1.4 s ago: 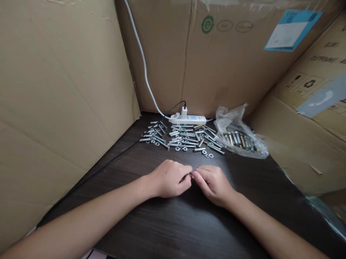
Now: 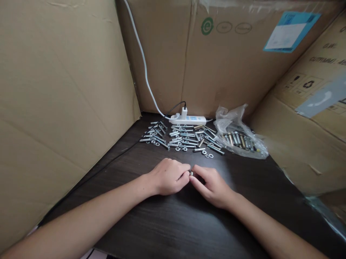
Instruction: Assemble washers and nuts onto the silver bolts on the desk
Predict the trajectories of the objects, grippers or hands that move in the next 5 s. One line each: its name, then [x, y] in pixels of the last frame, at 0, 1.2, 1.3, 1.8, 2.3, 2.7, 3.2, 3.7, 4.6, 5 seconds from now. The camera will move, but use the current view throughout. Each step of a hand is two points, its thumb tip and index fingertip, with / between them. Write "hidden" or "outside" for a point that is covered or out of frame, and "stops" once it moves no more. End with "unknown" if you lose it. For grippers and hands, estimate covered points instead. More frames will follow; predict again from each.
brass sleeve bolt assembly: [194, 173] [195, 155] [198, 157] [199, 157] [233, 139] [252, 140] [253, 144] [252, 145] stops
left hand: [188, 174]/[183, 179] [186, 155]/[182, 163] [190, 163]/[186, 169] [194, 172]/[196, 176] [190, 173]/[191, 178] [189, 173]/[190, 179] [189, 174]/[189, 180] [190, 175]/[189, 181] [169, 148]/[171, 151] [168, 148]/[171, 150]
right hand: [191, 178]/[196, 183] [207, 155]/[206, 165] [208, 153]/[206, 160] [197, 161]/[195, 164] [231, 140]/[231, 140] [250, 142]/[250, 144] [248, 142]/[250, 144] [247, 144]/[251, 144] [216, 154]/[212, 152] [223, 151]/[221, 151]

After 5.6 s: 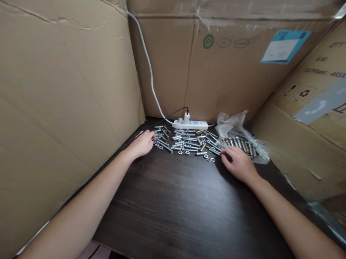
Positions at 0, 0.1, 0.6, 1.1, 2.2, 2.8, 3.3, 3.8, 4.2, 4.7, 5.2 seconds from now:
long silver bolt: [165, 147] [165, 147] [165, 147] [165, 147] [166, 154] [186, 167] [191, 165] [194, 161] [193, 161] [192, 164] [190, 163]
silver bolt sleeve: hidden hidden hidden hidden hidden hidden hidden [177, 156] [179, 159] [182, 162] [184, 160]
flat silver washer: [161, 147] [161, 147] [161, 147] [161, 147] [164, 155] [185, 172] stops
silver hex nut: [157, 145] [157, 145] [157, 145] hidden [160, 155] [180, 168] stops
left hand: [150, 140]/[154, 141] [147, 141]/[152, 142] [147, 147]/[151, 145] [152, 150]/[157, 145] [157, 155]/[165, 151] [175, 162]/[183, 161] [173, 171]/[176, 163] [181, 160]/[182, 157] [184, 163]/[185, 160] [187, 166]/[186, 164] [184, 162]/[186, 160]
right hand: [223, 156]/[221, 156] [223, 156]/[221, 157] [223, 157]/[221, 157] [222, 156]/[221, 157] [222, 157]/[220, 158] [195, 174]/[194, 170] [200, 168]/[200, 168] [203, 165]/[202, 164] [203, 165]/[202, 163] [202, 169]/[199, 167] [202, 171]/[197, 167]

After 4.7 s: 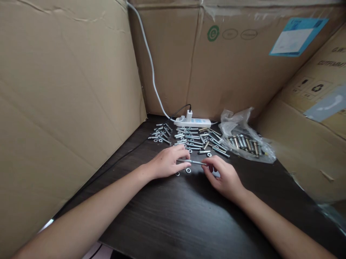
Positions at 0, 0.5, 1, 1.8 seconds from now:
long silver bolt: [196, 163] [193, 162] [194, 166] [182, 153]
silver bolt sleeve: [185, 160] [187, 159] [190, 165] [181, 153]
left hand: [190, 165]/[189, 163] [187, 161]/[189, 159] [192, 167]/[194, 165] [185, 157]/[187, 155]
right hand: [205, 168]/[203, 166] [205, 170]/[200, 166] [202, 172]/[199, 167] [195, 176]/[191, 172]

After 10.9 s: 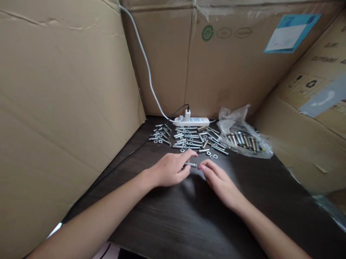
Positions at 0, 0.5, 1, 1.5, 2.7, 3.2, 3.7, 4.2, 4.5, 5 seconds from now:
long silver bolt: [190, 165] [204, 161] [204, 163] [198, 168] [198, 178] [197, 173] [192, 160] [185, 149] [184, 151] [185, 155]
silver bolt sleeve: [190, 165] [207, 162] [205, 164] [200, 169] [198, 178] [196, 173] hidden hidden hidden hidden
flat silver washer: hidden hidden hidden [195, 166] hidden hidden [194, 159] [187, 150] [187, 152] [188, 157]
thin split washer: [178, 174] [178, 174] [178, 174] [178, 174] [178, 174] [178, 174] [178, 174] [178, 174] [178, 174] [181, 181]
left hand: [189, 167]/[198, 157] [179, 163]/[180, 166] [176, 172]/[179, 174] [195, 169]/[187, 172] [196, 181]/[194, 180] [202, 178]/[197, 177] [194, 156]/[195, 168] [183, 147]/[186, 153] [186, 150]/[188, 157] [189, 154]/[190, 161]
right hand: [202, 167]/[202, 172] [212, 161]/[216, 173] [210, 162]/[216, 173] [204, 167]/[205, 180] [212, 165]/[197, 165] [208, 199]/[202, 160] [205, 178]/[203, 158] [187, 193]/[178, 179] [185, 183]/[178, 174] [184, 182]/[183, 182]

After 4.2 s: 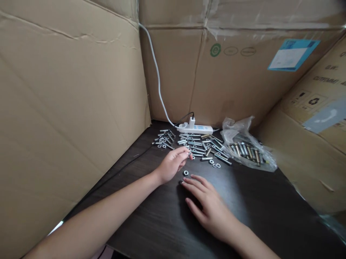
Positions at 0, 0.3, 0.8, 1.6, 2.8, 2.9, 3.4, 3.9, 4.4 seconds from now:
long silver bolt: [190, 155] [189, 158] [190, 161] [190, 170] [182, 161] [181, 162] [183, 163] [187, 170] [192, 179]
silver bolt sleeve: hidden hidden hidden [188, 170] [180, 162] [180, 162] [183, 168] [186, 173] [190, 180]
thin split washer: [182, 182] [182, 182] [184, 188] [202, 174] hidden hidden hidden hidden hidden
silver hex nut: [186, 173] [186, 173] [186, 173] [186, 173] [186, 173] [186, 173] [186, 173] [187, 173] [196, 178]
left hand: [189, 153]/[191, 159] [191, 157]/[193, 164] [194, 160]/[195, 168] [197, 173]/[196, 176] [185, 163]/[186, 166] [185, 163]/[185, 167] [185, 165]/[181, 170] [191, 175]/[184, 173] [198, 182]/[191, 180]
right hand: [190, 200]/[181, 186] [188, 190]/[181, 181] [187, 189]/[186, 189] [205, 176]/[204, 177] [199, 182]/[199, 187] [199, 182]/[199, 188] [199, 182]/[198, 188] [198, 182]/[198, 188] [200, 177]/[199, 188]

